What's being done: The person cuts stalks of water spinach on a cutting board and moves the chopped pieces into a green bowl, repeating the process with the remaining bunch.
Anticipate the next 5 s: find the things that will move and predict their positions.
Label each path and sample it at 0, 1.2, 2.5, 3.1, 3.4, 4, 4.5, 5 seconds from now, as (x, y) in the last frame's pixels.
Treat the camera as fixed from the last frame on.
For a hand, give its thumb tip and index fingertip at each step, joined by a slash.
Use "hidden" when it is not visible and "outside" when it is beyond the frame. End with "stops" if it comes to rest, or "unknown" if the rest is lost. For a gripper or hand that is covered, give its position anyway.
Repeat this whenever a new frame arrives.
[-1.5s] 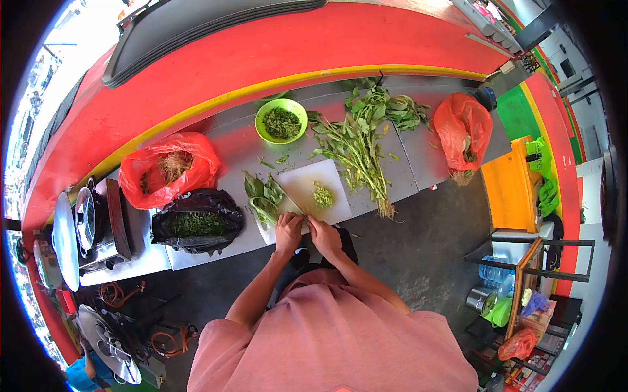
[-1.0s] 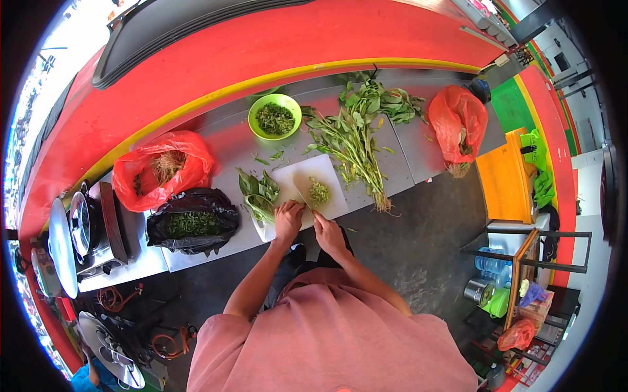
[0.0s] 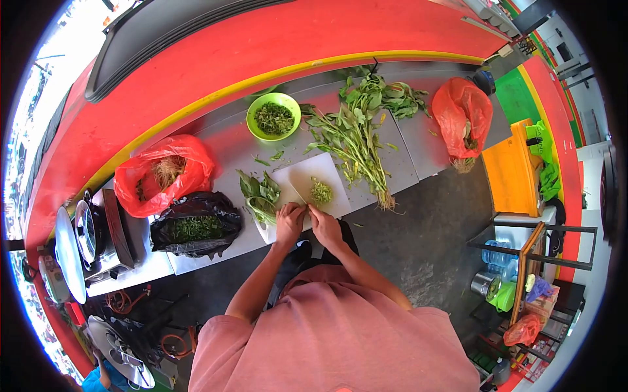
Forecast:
right hand: (311, 212)/(310, 204) (310, 213)/(310, 205) (310, 218)/(310, 209) (305, 213)/(305, 204) (306, 216)/(307, 207) (306, 214)/(306, 205) (319, 217)/(318, 207) (319, 223)/(317, 212)

